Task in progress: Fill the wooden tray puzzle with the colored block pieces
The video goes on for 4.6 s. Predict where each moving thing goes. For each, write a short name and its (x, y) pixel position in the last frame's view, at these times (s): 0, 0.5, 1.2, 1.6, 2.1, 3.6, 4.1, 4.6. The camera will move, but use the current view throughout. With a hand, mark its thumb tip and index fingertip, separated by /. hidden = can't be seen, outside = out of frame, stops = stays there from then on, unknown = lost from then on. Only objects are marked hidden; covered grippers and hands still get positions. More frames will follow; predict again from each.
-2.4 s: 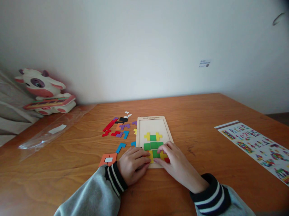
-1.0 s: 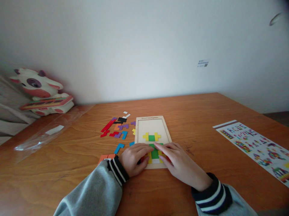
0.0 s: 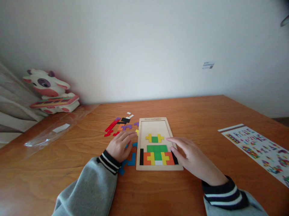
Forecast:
purple block piece: (136, 124) (136, 124) (136, 124) (136, 124) (136, 124) (122, 128) (136, 139) (143, 143)
left hand: (131, 141)/(138, 135) (124, 141)/(127, 134) (123, 138)/(128, 131) (125, 139)/(125, 133) (123, 137)/(125, 136) (124, 133)/(124, 133) (135, 144)/(137, 145) (137, 145)/(141, 142)
right hand: (173, 147)/(166, 140) (179, 142)/(174, 135) (179, 142)/(173, 135) (161, 138)/(156, 137) (136, 126)/(138, 122) (126, 133)/(124, 132) (137, 144)/(137, 137) (142, 141)/(142, 144)

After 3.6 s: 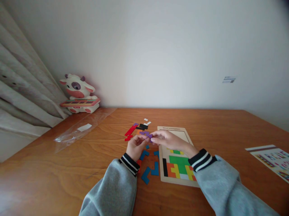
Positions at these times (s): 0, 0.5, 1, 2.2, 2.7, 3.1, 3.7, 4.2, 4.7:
purple block piece: (147, 134) (163, 148) (168, 153) (168, 158) stops
purple block piece: (162, 141) (162, 141) (162, 141) (162, 141) (162, 145) (177, 148) (212, 154) (214, 158) (208, 160)
left hand: (150, 140)/(147, 139) (162, 152)/(165, 153) (161, 153)/(165, 151) (149, 144)/(148, 139) (152, 144)/(153, 142) (153, 145)/(157, 141) (183, 157)/(182, 152) (177, 162)/(182, 160) (174, 161)/(177, 160)
right hand: (151, 140)/(147, 138) (165, 152)/(161, 145) (166, 150)/(165, 153) (172, 148)/(171, 148) (182, 133)/(180, 134) (181, 137)/(178, 137) (190, 153)/(185, 152) (199, 154)/(194, 155) (194, 156)/(193, 159)

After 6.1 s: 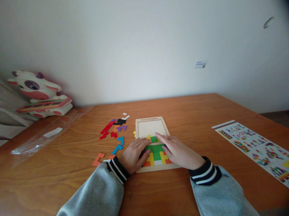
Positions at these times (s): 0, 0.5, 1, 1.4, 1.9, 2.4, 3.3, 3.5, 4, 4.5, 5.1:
blue block piece: (121, 140) (121, 140) (121, 140) (121, 140) (121, 140) (121, 141) (125, 139) (130, 136) (132, 135) (136, 136) (141, 143)
left hand: (149, 152)/(153, 143) (148, 152)/(152, 145) (148, 154)/(153, 147) (148, 152)/(153, 147) (121, 139)/(123, 135) (120, 144)/(122, 137) (130, 140)/(130, 138) (131, 138)/(135, 136) (132, 135)/(134, 134) (137, 139)/(138, 137) (139, 141)/(140, 139)
right hand: (164, 147)/(153, 133) (164, 148)/(153, 136) (166, 143)/(155, 135) (167, 142)/(155, 133) (170, 137)/(162, 133) (167, 124)/(164, 120) (169, 125)/(168, 121) (169, 125)/(167, 121) stops

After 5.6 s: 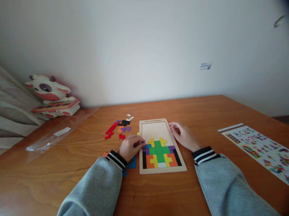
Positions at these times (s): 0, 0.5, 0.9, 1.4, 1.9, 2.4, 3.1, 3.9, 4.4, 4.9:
blue block piece: hidden hidden hidden (128, 143) (128, 145) (143, 140) (166, 133) (169, 144) stops
left hand: (146, 143)/(145, 142) (140, 147)/(144, 142) (133, 155)/(136, 151) (128, 144)/(132, 138) (133, 143)/(134, 142) (134, 140)/(138, 137) (143, 143)/(144, 142) (143, 146)/(146, 145) (138, 141)/(139, 139) (130, 140)/(134, 136)
right hand: (172, 129)/(169, 125) (170, 132)/(166, 129) (170, 131)/(167, 129) (170, 132)/(167, 129) (170, 132)/(167, 129) (167, 135)/(161, 132) (167, 134)/(164, 131) (168, 141)/(168, 141) (169, 138)/(168, 139) (170, 136)/(169, 134)

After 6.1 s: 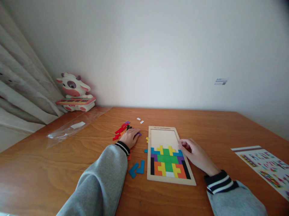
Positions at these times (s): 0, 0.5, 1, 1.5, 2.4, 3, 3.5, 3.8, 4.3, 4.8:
small white block piece: (142, 122) (142, 122) (142, 122) (143, 122) (154, 132) (165, 141) (167, 147) (168, 146) (169, 146) (170, 146)
left hand: (138, 134)/(141, 131) (136, 137)/(140, 131) (136, 135)/(138, 131) (144, 131)/(145, 125) (155, 134)/(153, 130) (163, 141)/(164, 142) (161, 148)/(165, 147) (161, 148)/(165, 148) (161, 149)/(165, 148) (162, 150)/(165, 150)
right hand: (180, 145)/(178, 143) (180, 145)/(179, 143) (180, 145)/(178, 143) (180, 145)/(178, 143) (180, 143)/(178, 142) (178, 146)/(174, 143) (170, 153)/(164, 141) (170, 154)/(164, 143) (172, 152)/(166, 141) (175, 150)/(167, 142)

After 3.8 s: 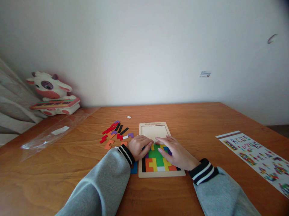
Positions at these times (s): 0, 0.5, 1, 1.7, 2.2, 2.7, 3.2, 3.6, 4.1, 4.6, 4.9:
wooden puzzle tray: (157, 148) (157, 148) (157, 148) (157, 148) (160, 149) (168, 147) (165, 149) (159, 149) stops
long red block piece: (109, 130) (109, 130) (109, 130) (109, 130) (109, 130) (109, 130) (109, 130) (107, 129) (114, 135) stops
left hand: (151, 144)/(156, 144) (152, 146)/(156, 144) (153, 146)/(156, 145) (127, 142)/(132, 140) (138, 151)/(144, 145) (135, 150)/(140, 142) (126, 144)/(122, 132) (122, 137)/(121, 129) (117, 135)/(117, 132) (119, 136)/(118, 134) (119, 136)/(117, 133)
right hand: (160, 150)/(154, 139) (162, 147)/(156, 137) (165, 144)/(157, 137) (175, 141)/(172, 136) (173, 136)/(173, 138) (181, 135)/(181, 137) (178, 142)/(176, 140) (177, 145)/(174, 140) stops

